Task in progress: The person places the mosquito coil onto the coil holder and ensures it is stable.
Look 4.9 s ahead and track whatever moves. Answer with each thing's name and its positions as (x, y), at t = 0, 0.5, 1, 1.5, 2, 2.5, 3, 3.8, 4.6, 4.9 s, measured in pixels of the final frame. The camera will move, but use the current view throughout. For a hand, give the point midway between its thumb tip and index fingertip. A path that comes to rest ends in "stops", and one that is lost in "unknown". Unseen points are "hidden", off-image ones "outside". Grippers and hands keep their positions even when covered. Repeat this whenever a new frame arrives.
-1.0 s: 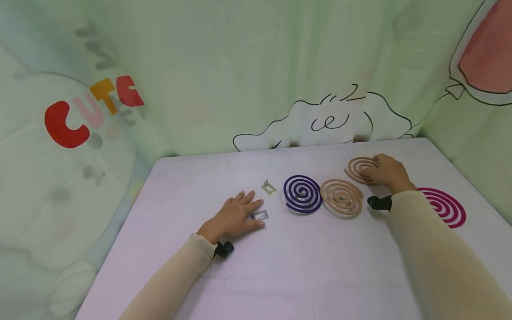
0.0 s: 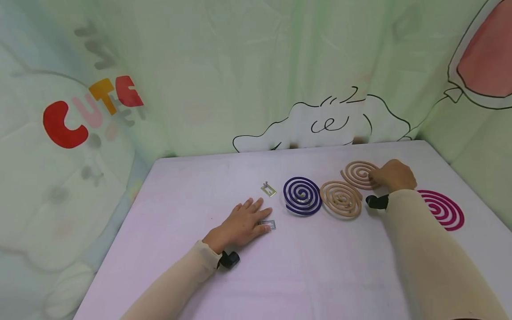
beige spiral mosquito coil: (361, 174) (363, 174) (368, 174) (374, 179) (381, 184) (376, 198) (355, 210) (331, 223) (322, 233) (322, 233)
silver metal coil holder: (268, 225) (277, 231) (284, 236) (291, 242) (294, 244) hidden hidden hidden (301, 246) (301, 246)
left hand: (283, 218) (291, 224) unknown
right hand: (390, 176) (390, 176) (391, 173) (398, 173) (404, 181) (401, 194) (384, 203) (355, 213) (343, 221) (342, 222)

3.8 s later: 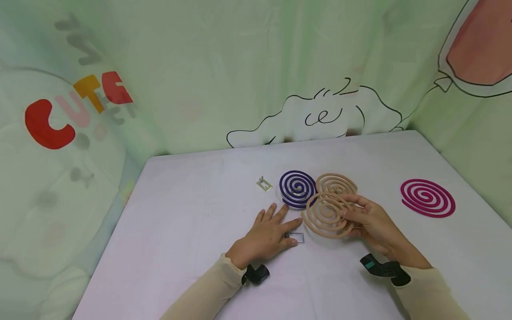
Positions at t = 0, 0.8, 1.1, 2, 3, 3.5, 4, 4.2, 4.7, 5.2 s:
beige spiral mosquito coil: (328, 215) (319, 225) (319, 225) (320, 227) (313, 232) (309, 232) (310, 232) (309, 234) (306, 230) (303, 229)
right hand: (351, 204) (339, 212) (338, 213) (338, 213) (330, 217) (326, 218) (327, 217) (328, 218) (323, 216) (320, 213)

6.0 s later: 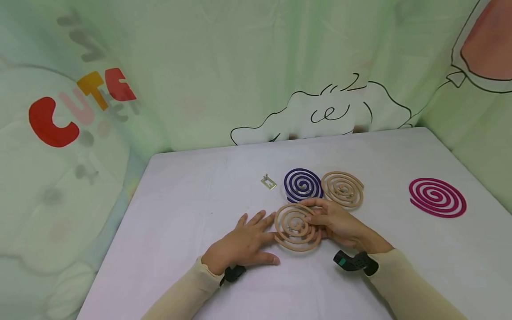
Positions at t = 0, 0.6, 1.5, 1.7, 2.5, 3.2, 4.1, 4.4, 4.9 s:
right hand: (313, 213) (308, 212) (304, 212) (305, 213) (303, 213) stops

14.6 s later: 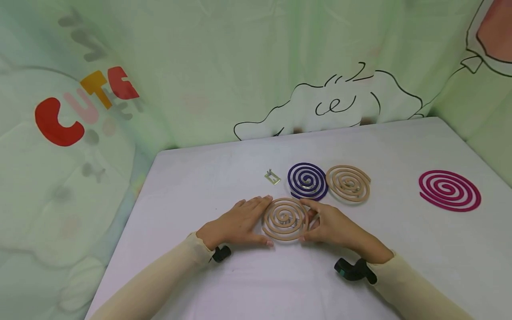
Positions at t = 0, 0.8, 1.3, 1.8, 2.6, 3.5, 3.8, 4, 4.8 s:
gold metal coil holder: (273, 178) (273, 178) (273, 178) (273, 178) (273, 178) (273, 177) (273, 178) (273, 179) (265, 189)
right hand: (311, 219) (307, 215) (307, 215) (307, 214) (332, 210) (381, 208) (383, 209) (385, 211) (390, 212)

